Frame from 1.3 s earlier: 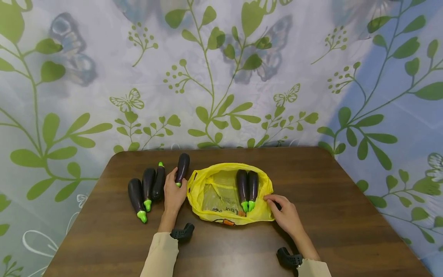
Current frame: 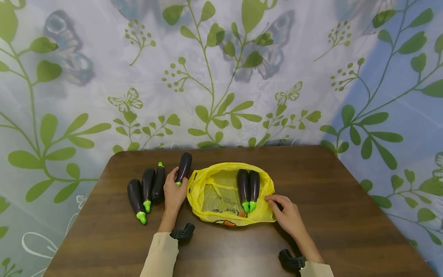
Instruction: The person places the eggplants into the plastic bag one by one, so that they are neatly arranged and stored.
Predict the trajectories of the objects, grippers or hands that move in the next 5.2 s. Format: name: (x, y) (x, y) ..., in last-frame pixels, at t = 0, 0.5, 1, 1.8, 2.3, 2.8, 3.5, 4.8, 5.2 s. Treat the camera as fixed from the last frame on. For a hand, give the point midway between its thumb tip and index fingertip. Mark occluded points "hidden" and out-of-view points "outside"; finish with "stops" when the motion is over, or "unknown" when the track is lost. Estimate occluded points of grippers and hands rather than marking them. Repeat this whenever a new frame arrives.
dark purple eggplant with green stem: (183, 168) (184, 168) (185, 167) (185, 166) (187, 165) (188, 165) (194, 162) (198, 163) (205, 166)
left hand: (184, 173) (185, 172) (185, 172) (186, 171) (187, 171) (188, 170) (193, 167) (196, 166) (202, 168)

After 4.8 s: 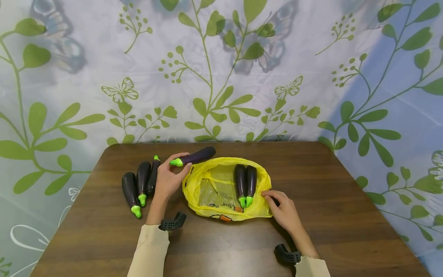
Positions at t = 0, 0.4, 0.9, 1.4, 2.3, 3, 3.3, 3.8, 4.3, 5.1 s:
dark purple eggplant with green stem: (195, 157) (202, 160) (206, 163) (210, 166) (214, 169) (219, 173) (221, 174) (223, 176) (226, 177) (228, 178)
left hand: (192, 160) (199, 162) (203, 165) (207, 168) (213, 170) (220, 175) (222, 179) (227, 182) (230, 185) (231, 185)

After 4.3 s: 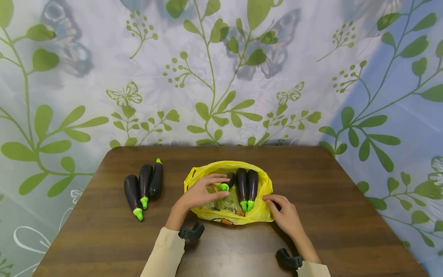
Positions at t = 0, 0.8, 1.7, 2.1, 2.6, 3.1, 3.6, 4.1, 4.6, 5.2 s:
dark purple eggplant with green stem: (228, 181) (230, 182) (231, 185) (232, 187) (230, 187) (230, 188) (227, 192) (226, 192) (227, 192) (230, 190)
left hand: (232, 189) (233, 189) (237, 200) (238, 201) (236, 195) (235, 192) (233, 189) (232, 187) stops

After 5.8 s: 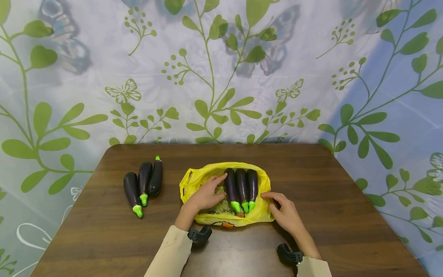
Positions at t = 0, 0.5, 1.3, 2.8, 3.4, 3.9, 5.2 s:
left hand: (230, 184) (229, 183) (232, 182) (224, 177) (214, 171) (209, 169) (180, 163)

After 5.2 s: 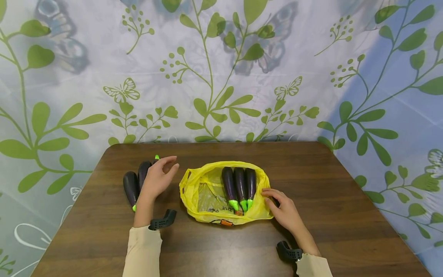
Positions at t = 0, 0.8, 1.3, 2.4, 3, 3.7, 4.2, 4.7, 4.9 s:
dark purple eggplant with green stem: (156, 163) (156, 163) (158, 171) (161, 171) (163, 171) (165, 172) (166, 172) (167, 171) (168, 169)
left hand: (179, 162) (166, 164) (163, 166) (168, 170) (170, 173) (172, 173) (172, 174) (172, 173) (171, 170)

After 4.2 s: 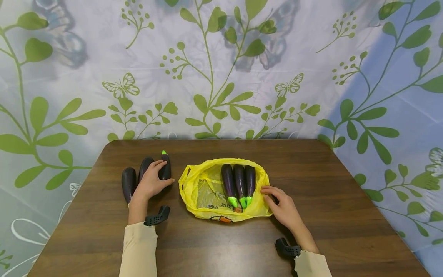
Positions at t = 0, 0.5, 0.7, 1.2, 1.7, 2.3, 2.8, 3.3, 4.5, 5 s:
dark purple eggplant with green stem: (165, 168) (166, 167) (167, 164) (163, 162) (160, 160) (158, 156) (159, 153) (166, 151) (177, 159) (182, 164)
left hand: (172, 170) (172, 169) (170, 167) (165, 162) (162, 157) (159, 151) (157, 147) (162, 146) (170, 146) (178, 149)

